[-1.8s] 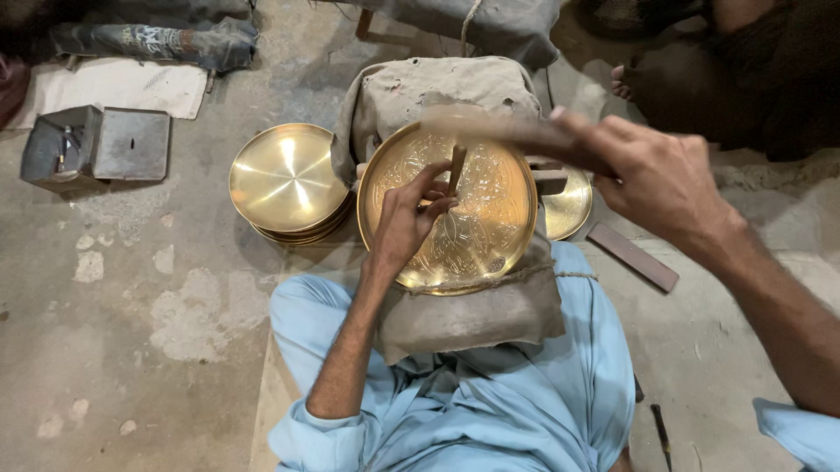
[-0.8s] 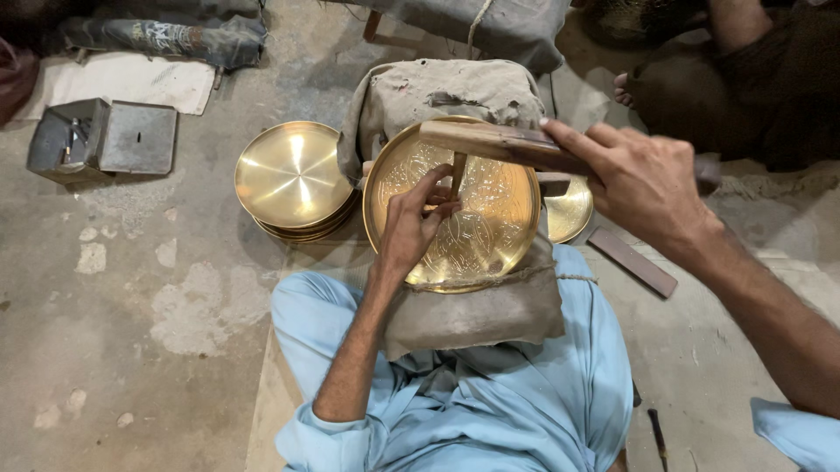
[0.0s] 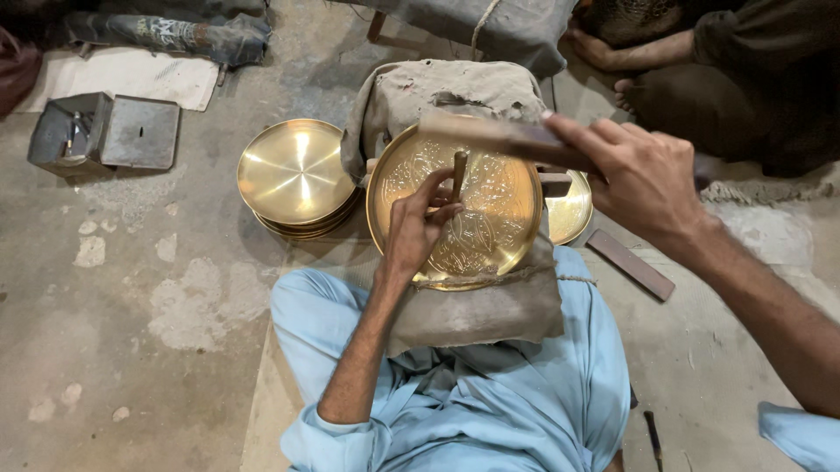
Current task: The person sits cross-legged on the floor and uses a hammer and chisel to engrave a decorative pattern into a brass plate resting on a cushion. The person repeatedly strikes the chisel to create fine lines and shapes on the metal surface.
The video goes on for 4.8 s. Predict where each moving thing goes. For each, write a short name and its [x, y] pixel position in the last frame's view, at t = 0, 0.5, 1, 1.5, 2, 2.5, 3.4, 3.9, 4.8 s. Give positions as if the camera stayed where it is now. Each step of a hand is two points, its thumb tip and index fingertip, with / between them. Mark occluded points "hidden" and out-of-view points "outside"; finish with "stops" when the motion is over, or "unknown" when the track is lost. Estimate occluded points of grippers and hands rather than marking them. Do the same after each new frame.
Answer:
flat wooden mallet stick: [562, 146] [562, 147] [551, 143] [543, 139] [554, 150] [546, 142] [545, 152] [546, 136] [500, 109]
small metal chisel: [458, 178] [456, 180] [452, 182] [452, 186] [453, 189] [452, 192] [450, 197] [441, 178] [440, 175]
left hand: [457, 205]/[456, 172] [462, 204]/[458, 173] [459, 208]/[451, 176] [456, 212]/[447, 177] [456, 211]/[451, 180] [459, 216]/[448, 184] [458, 221]/[448, 195] [455, 196]/[438, 163] [453, 198]/[435, 166]
right hand: [585, 164]/[556, 116] [578, 165]/[550, 116] [567, 151]/[537, 111] [567, 143]/[522, 113] [574, 155]/[528, 132] [572, 153]/[525, 140] [565, 155]/[526, 127] [577, 169]/[562, 119] [561, 140]/[521, 78]

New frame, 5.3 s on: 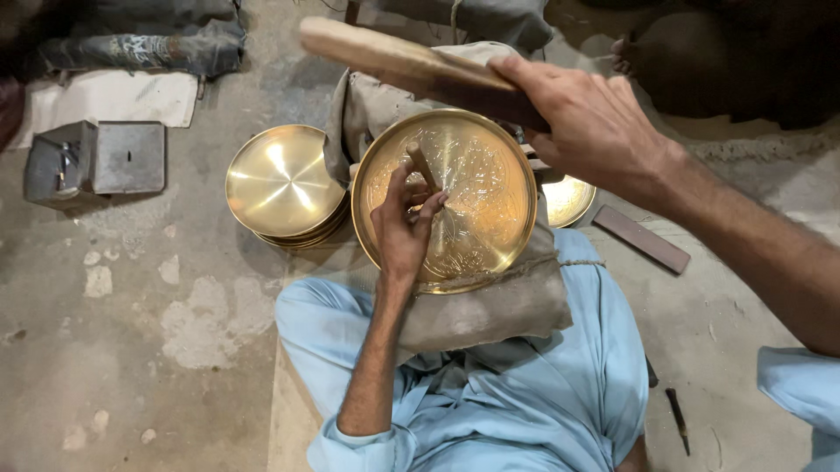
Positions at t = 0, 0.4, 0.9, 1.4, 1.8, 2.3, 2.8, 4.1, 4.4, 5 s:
flat wooden mallet stick: [466, 87] [498, 119] [466, 101] [473, 97] [508, 128] [507, 136] [512, 136] [515, 100] [527, 112] [521, 104]
small metal chisel: [423, 169] [427, 178] [422, 180] [426, 180] [423, 174] [429, 179] [432, 178] [448, 183] stops
left hand: [444, 193]/[414, 158] [443, 201]/[423, 170] [436, 201]/[415, 167] [442, 200]/[418, 166] [440, 203]/[419, 169] [444, 205]/[425, 170] [445, 207]/[427, 173] [449, 212]/[440, 173] [451, 215]/[444, 177] [452, 218]/[446, 178]
right hand: [525, 113]/[494, 59] [517, 138]/[484, 100] [527, 147]/[502, 85] [524, 133]/[506, 77] [528, 156]/[512, 113] [526, 148]/[509, 119] [530, 155]/[518, 136] [550, 163]/[537, 116] [555, 170]/[535, 117] [555, 171]/[544, 126]

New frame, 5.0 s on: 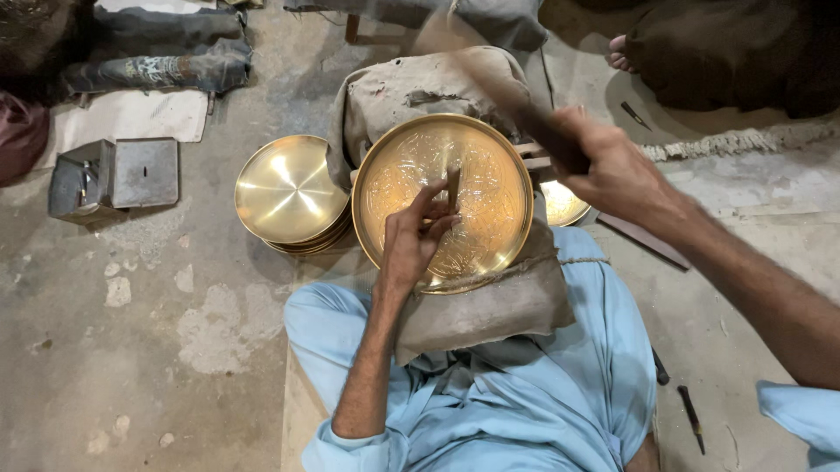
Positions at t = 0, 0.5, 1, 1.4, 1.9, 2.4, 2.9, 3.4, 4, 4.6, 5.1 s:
flat wooden mallet stick: [518, 105] [526, 104] [544, 145] [540, 130] [594, 165] [527, 94] [474, 101] [484, 108] [508, 115] [545, 154] [560, 177]
small metal chisel: [453, 189] [454, 193] [456, 191] [458, 192] [426, 178] [431, 177] [426, 172] [431, 179] [434, 181] [443, 181] [467, 183]
left hand: [455, 220]/[448, 181] [455, 218]/[447, 181] [453, 219]/[451, 184] [455, 222]/[450, 186] [444, 198]/[419, 166] [445, 201]/[425, 164] [444, 199]/[422, 164] [446, 203]/[425, 168] [445, 209]/[428, 172] [447, 207]/[434, 169] [449, 211]/[459, 176]
right hand: [555, 170]/[542, 125] [570, 159]/[559, 115] [573, 159]/[560, 132] [565, 182]/[543, 138] [513, 277]/[528, 261] [559, 153]/[544, 88] [535, 148]/[489, 81] [541, 142]/[497, 84] [562, 153]/[524, 88] [576, 169]/[539, 120] [598, 204]/[576, 153]

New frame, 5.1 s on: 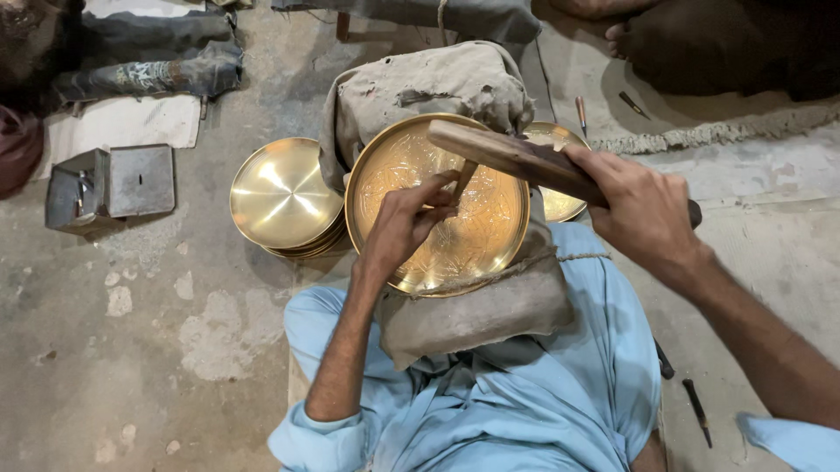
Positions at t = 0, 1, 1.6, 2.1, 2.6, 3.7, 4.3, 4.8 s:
flat wooden mallet stick: [558, 172] [567, 201] [561, 198] [577, 158] [559, 131] [574, 181] [564, 140] [566, 120]
small metal chisel: [463, 181] [484, 190] [489, 194] [464, 176] [432, 182] [483, 190] [463, 180] [450, 176]
left hand: [446, 210]/[456, 175] [460, 215]/[481, 178] [454, 212]/[481, 185] [452, 207]/[458, 168] [446, 204]/[431, 168] [463, 216]/[482, 175] [458, 208]/[457, 170] [447, 206]/[447, 171]
right hand: [597, 198]/[574, 147] [569, 243]/[587, 193] [583, 238]/[589, 190] [599, 186]/[578, 130] [570, 138]/[521, 102] [599, 211]/[592, 158] [587, 169]/[560, 107] [587, 132]/[537, 94]

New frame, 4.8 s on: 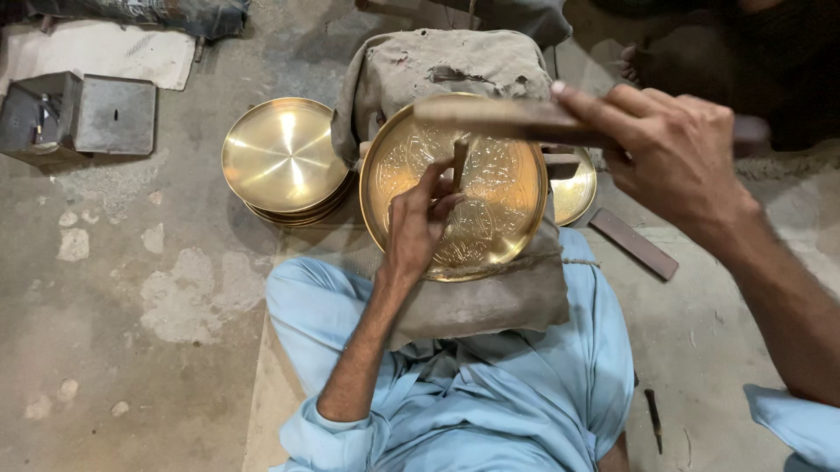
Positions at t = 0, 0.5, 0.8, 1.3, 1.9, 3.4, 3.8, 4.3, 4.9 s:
flat wooden mallet stick: [584, 126] [569, 126] [537, 111] [534, 115] [565, 135] [545, 125] [565, 160] [552, 180] [509, 91]
small metal chisel: [458, 164] [454, 169] [450, 172] [445, 177] [446, 180] [455, 185] [464, 185] [383, 171] [416, 162]
left hand: [449, 195]/[456, 158] [458, 198]/[447, 158] [456, 197]/[444, 161] [456, 200]/[442, 167] [456, 201]/[441, 170] [458, 211]/[452, 175] [460, 210]/[463, 169] [404, 194]/[372, 155] [430, 193]/[405, 142]
right hand: [600, 142]/[562, 96] [589, 142]/[549, 99] [575, 145]/[544, 94] [570, 150]/[533, 96] [574, 138]/[521, 104] [586, 163]/[558, 119] [596, 181]/[571, 132] [536, 223]/[551, 183] [503, 126]/[518, 71]

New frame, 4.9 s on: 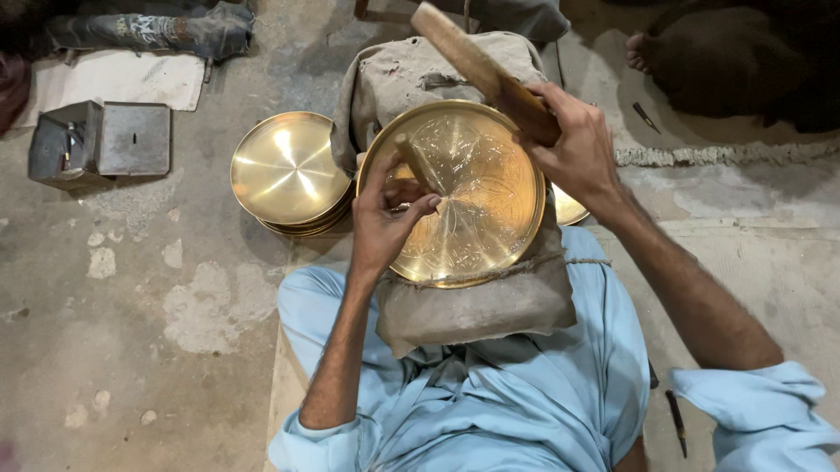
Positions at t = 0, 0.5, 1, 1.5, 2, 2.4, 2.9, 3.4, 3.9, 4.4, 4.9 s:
flat wooden mallet stick: [505, 92] [569, 159] [575, 127] [577, 124] [584, 107] [577, 129] [582, 102] [561, 127] [553, 124] stops
small metal chisel: [417, 168] [443, 160] [466, 156] [470, 161] [472, 156] [470, 154] [468, 160] [463, 159] [463, 159] [461, 161] [458, 164]
left hand: [433, 198]/[406, 149] [460, 183]/[444, 137] [460, 187]/[468, 142] [460, 187]/[470, 146] [463, 185]/[474, 145] [467, 185]/[473, 145] [467, 188]/[473, 140] [464, 186]/[470, 147] [465, 188]/[465, 148] [464, 189]/[464, 149] [464, 192]/[458, 151]
right hand: [502, 127]/[513, 71] [520, 252]/[524, 232] [591, 190]/[610, 129] [614, 177]/[605, 113] [610, 175]/[602, 106] [611, 170]/[593, 105] [623, 159]/[615, 85] [591, 159]/[575, 97] [589, 149]/[563, 92] [581, 147]/[555, 92] [573, 146]/[541, 97]

